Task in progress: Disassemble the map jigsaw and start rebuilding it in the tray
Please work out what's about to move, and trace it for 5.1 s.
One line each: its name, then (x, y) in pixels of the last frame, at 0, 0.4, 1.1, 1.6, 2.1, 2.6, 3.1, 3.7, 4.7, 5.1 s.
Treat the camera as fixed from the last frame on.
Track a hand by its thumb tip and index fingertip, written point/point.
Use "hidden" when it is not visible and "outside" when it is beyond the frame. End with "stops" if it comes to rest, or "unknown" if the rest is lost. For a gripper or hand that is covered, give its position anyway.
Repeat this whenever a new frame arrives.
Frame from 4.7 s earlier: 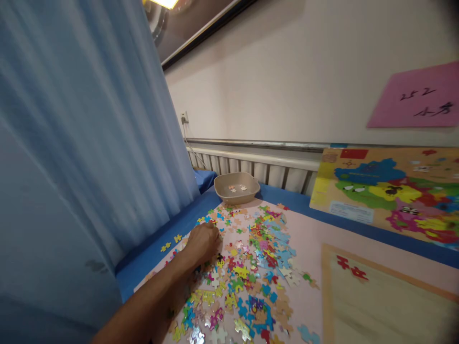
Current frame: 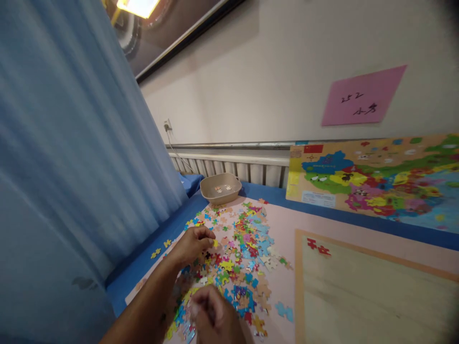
yellow and tan jigsaw piece: (215, 244) (227, 261) (223, 263) (228, 266) stops
left hand: (216, 242)/(213, 240) (224, 260)/(223, 256) (221, 257)/(217, 255) (222, 241)/(221, 245) (216, 239)/(217, 239) (215, 257)/(216, 253) (217, 259)/(215, 255) stops
right hand: (189, 304)/(186, 308) (221, 261)/(222, 265) (223, 264)/(223, 269) (222, 265)/(224, 270) (223, 262)/(225, 262) (221, 260)/(226, 266) (219, 261)/(224, 265) (218, 260)/(224, 267) (217, 258)/(221, 265) (223, 256)/(223, 264)

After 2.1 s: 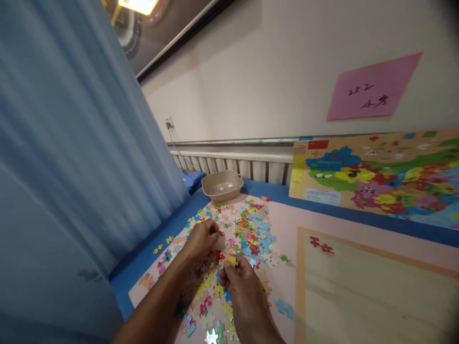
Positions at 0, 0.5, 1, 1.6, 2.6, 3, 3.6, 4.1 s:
left hand: (217, 236)/(217, 236) (215, 253)/(216, 250) (217, 256)/(215, 251) (219, 255)/(215, 254) (221, 253)/(217, 253) (218, 254)/(216, 251) (215, 253)/(217, 249) (213, 269)/(226, 265)
right hand: (223, 259)/(225, 259) (221, 257)/(226, 262) (219, 258)/(224, 262) (218, 256)/(224, 264) (216, 255)/(221, 262) (223, 252)/(223, 261) (225, 249)/(222, 256) (230, 246)/(219, 257)

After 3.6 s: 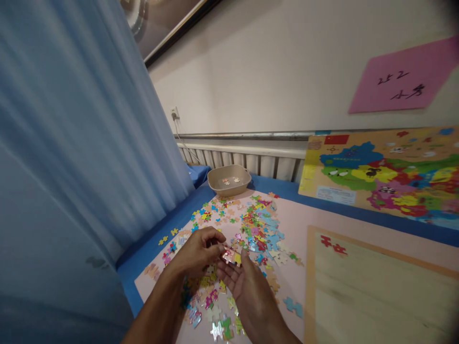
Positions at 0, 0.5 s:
left hand: (223, 248)/(225, 244) (221, 264)/(235, 261)

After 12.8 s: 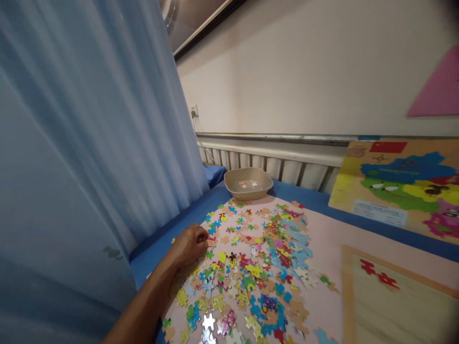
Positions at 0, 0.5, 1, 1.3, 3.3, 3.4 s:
red and tan jigsaw piece: (211, 240) (210, 238) (200, 238) (226, 264) (283, 290) (279, 289)
left hand: (204, 244)/(208, 241) (208, 240)/(208, 238) (204, 239)/(201, 239) (222, 268)/(219, 266) (280, 294)/(271, 276) (282, 296)/(271, 277)

